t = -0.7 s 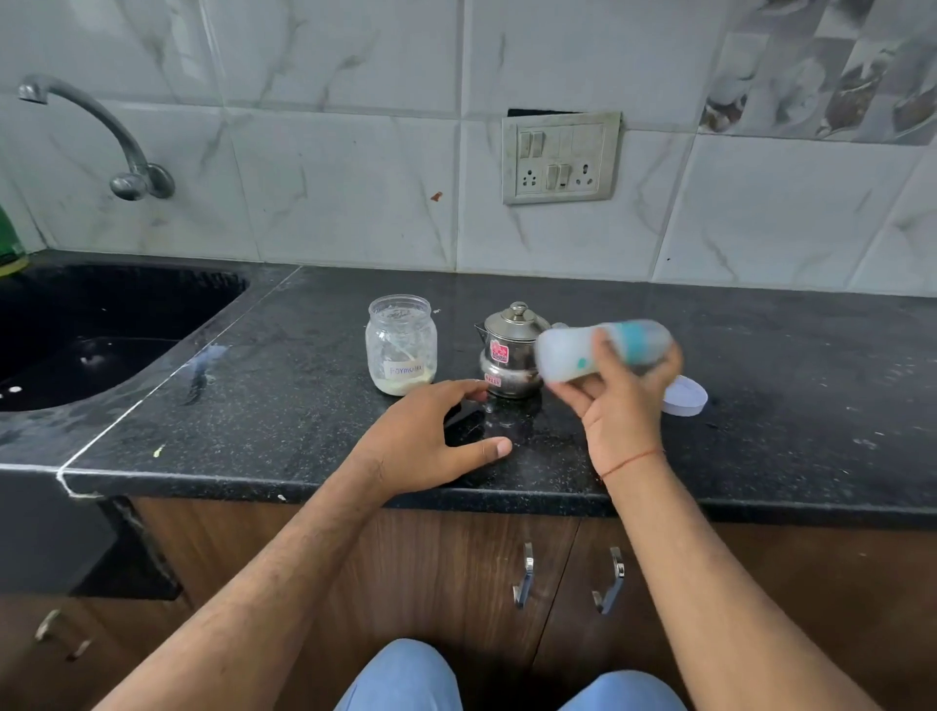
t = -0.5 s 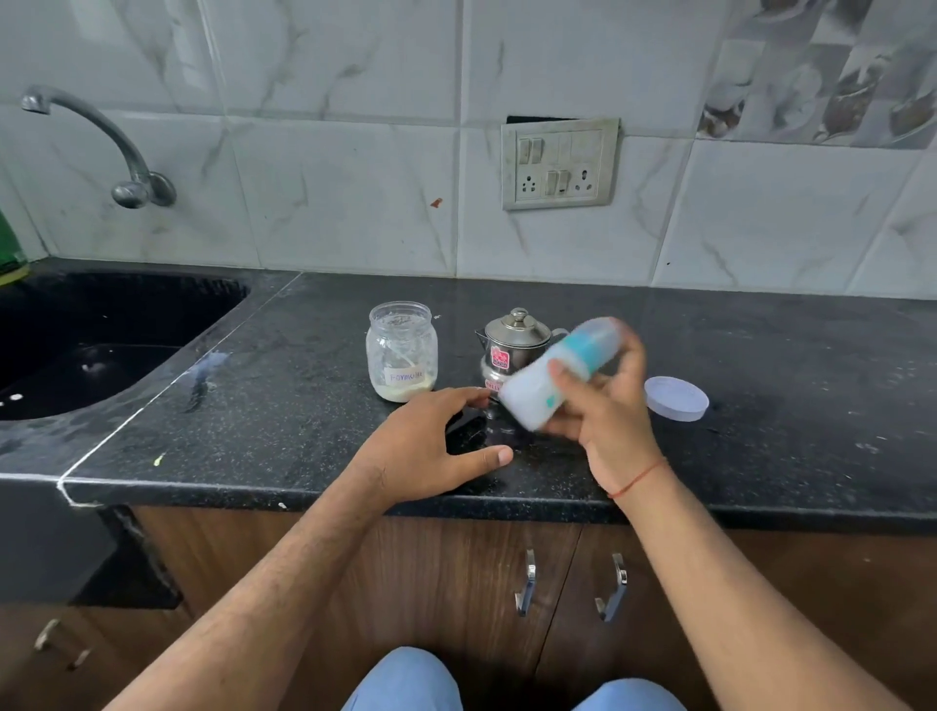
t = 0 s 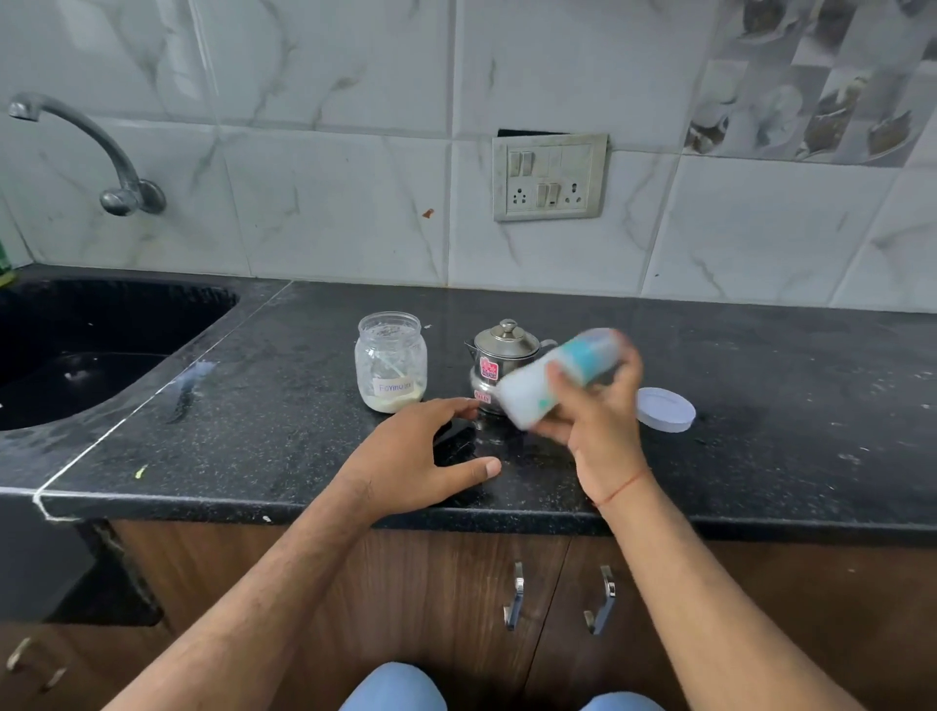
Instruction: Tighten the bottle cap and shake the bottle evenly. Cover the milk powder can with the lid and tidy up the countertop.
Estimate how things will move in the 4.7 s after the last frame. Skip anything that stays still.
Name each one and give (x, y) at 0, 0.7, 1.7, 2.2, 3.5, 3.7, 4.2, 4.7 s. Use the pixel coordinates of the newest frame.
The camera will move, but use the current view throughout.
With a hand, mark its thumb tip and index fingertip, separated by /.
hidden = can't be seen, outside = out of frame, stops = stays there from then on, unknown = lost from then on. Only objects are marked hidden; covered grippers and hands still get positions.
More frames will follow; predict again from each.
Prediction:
baby bottle with teal collar: (559, 377) (538, 389) (572, 375) (583, 371) (498, 411) (499, 409) (575, 405) (585, 361)
left hand: (498, 460)/(476, 399) (499, 461)/(478, 399) (498, 460)/(478, 398) (500, 462)/(478, 399) (491, 459)/(481, 433) (491, 460)/(482, 429) (463, 423)/(462, 396) (423, 390)/(399, 359)
right hand: (549, 372)/(594, 342) (538, 382)/(582, 342) (556, 371)/(599, 345) (567, 367)/(606, 347) (474, 436)/(526, 330) (481, 447)/(507, 360) (565, 440)/(584, 396) (568, 400)/(597, 361)

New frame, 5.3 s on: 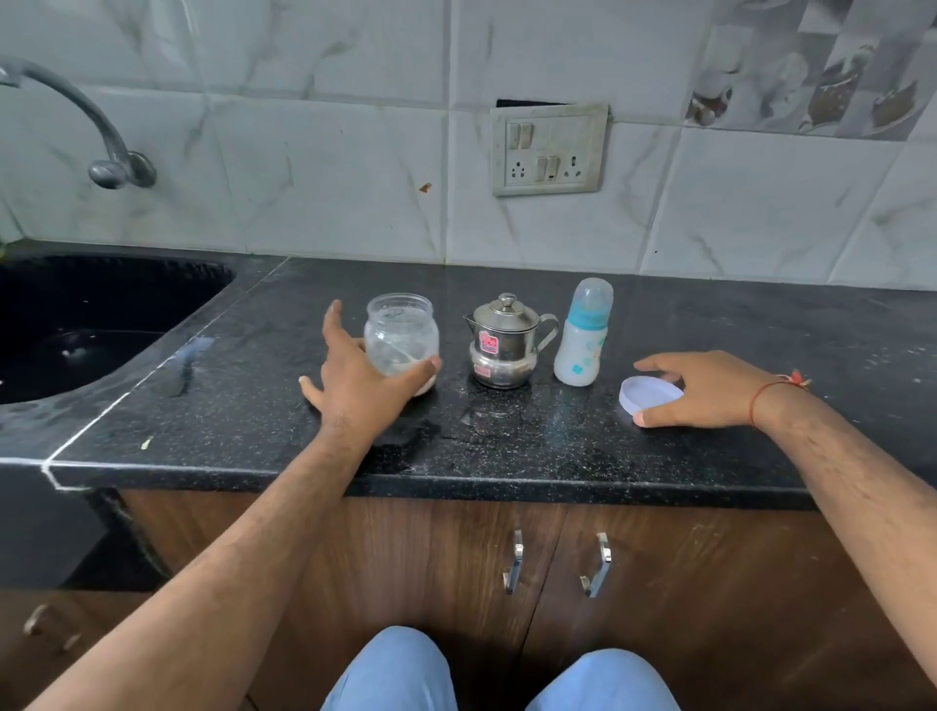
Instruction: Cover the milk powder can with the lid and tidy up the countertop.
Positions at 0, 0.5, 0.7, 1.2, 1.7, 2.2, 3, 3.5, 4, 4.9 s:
clear milk powder jar: (401, 343) (434, 377) (435, 377) (434, 379) (437, 379) (435, 377) (424, 364) (407, 338) (413, 330) (421, 334)
lavender plastic jar lid: (650, 397) (525, 350) (479, 320) (414, 339) (431, 341) (424, 340) (422, 327) (405, 303) (413, 297) (420, 299)
left hand: (432, 356)/(329, 304) (458, 398)/(411, 354) (462, 398)/(411, 352) (462, 400)/(421, 366) (465, 400)/(419, 361) (464, 401)/(422, 365) (457, 386)/(408, 351) (437, 362)/(401, 334) (443, 357)/(387, 325) (433, 362)/(402, 333)
right hand: (635, 417)/(634, 363) (528, 391)/(513, 305) (484, 361)/(466, 275) (435, 372)/(407, 325) (367, 312)/(392, 319) (428, 371)/(416, 333) (503, 387)/(508, 365) (571, 360)/(604, 316) (573, 357)/(622, 311) (574, 365)/(611, 325)

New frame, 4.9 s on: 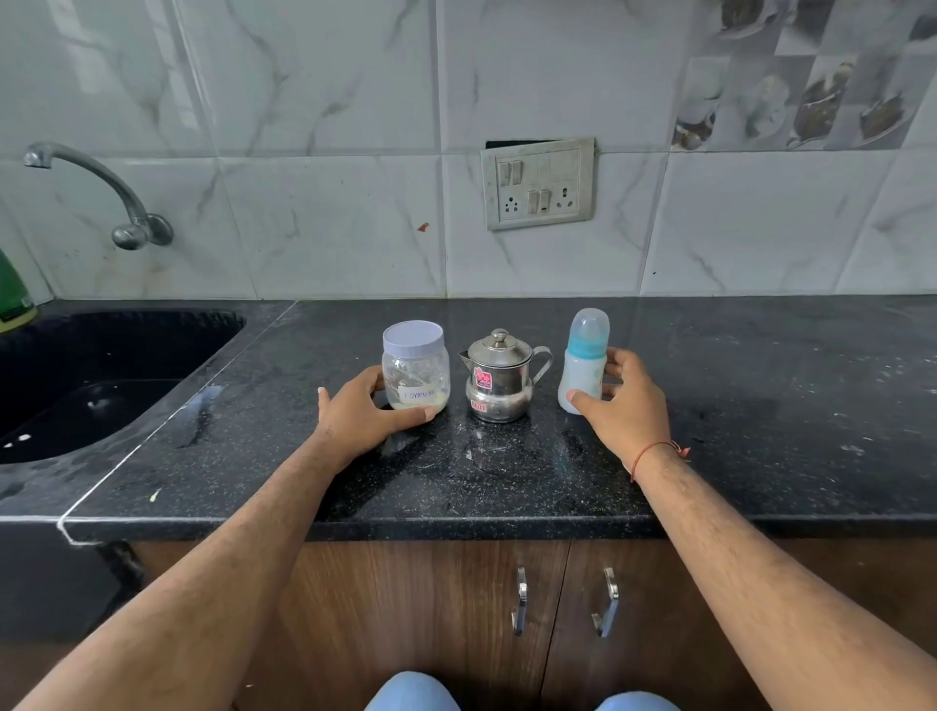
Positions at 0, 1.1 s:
left hand: (429, 400)/(400, 372) (431, 401)/(377, 335)
right hand: (569, 395)/(604, 353) (573, 387)/(623, 334)

